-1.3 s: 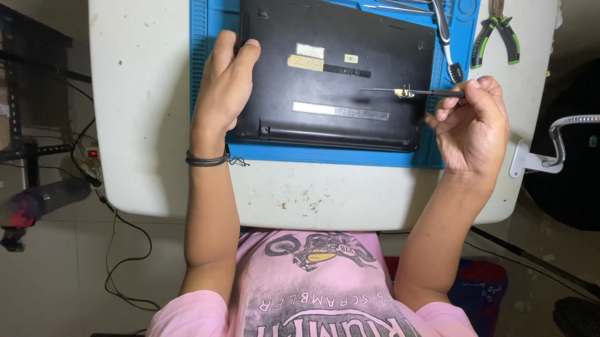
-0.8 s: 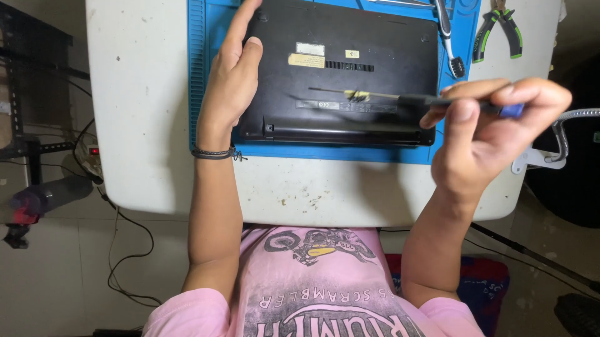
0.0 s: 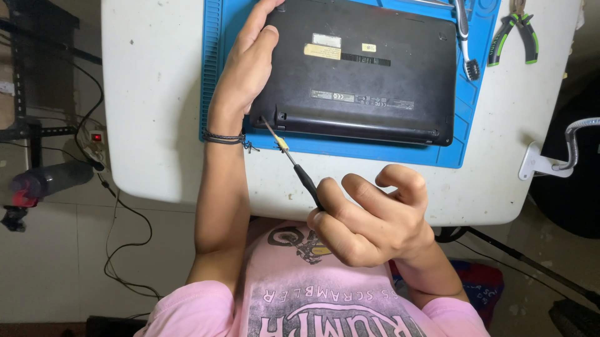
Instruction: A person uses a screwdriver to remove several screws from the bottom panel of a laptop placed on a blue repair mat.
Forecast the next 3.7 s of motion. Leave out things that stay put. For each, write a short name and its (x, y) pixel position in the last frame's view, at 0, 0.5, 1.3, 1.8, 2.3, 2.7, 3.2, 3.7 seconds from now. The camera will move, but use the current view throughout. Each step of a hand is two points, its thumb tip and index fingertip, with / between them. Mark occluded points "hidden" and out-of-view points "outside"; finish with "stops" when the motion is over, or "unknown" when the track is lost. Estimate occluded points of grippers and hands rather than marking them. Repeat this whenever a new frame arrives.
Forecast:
black precision screwdriver: (298, 168) (275, 156) hidden hidden hidden hidden hidden hidden
right hand: (322, 211)/(329, 221) (299, 164)/(288, 178) (253, 157)/(266, 153) (255, 153)/(256, 185) (241, 168)/(244, 195) (257, 157)/(263, 177) (229, 144)/(269, 158) (237, 166)/(253, 163)

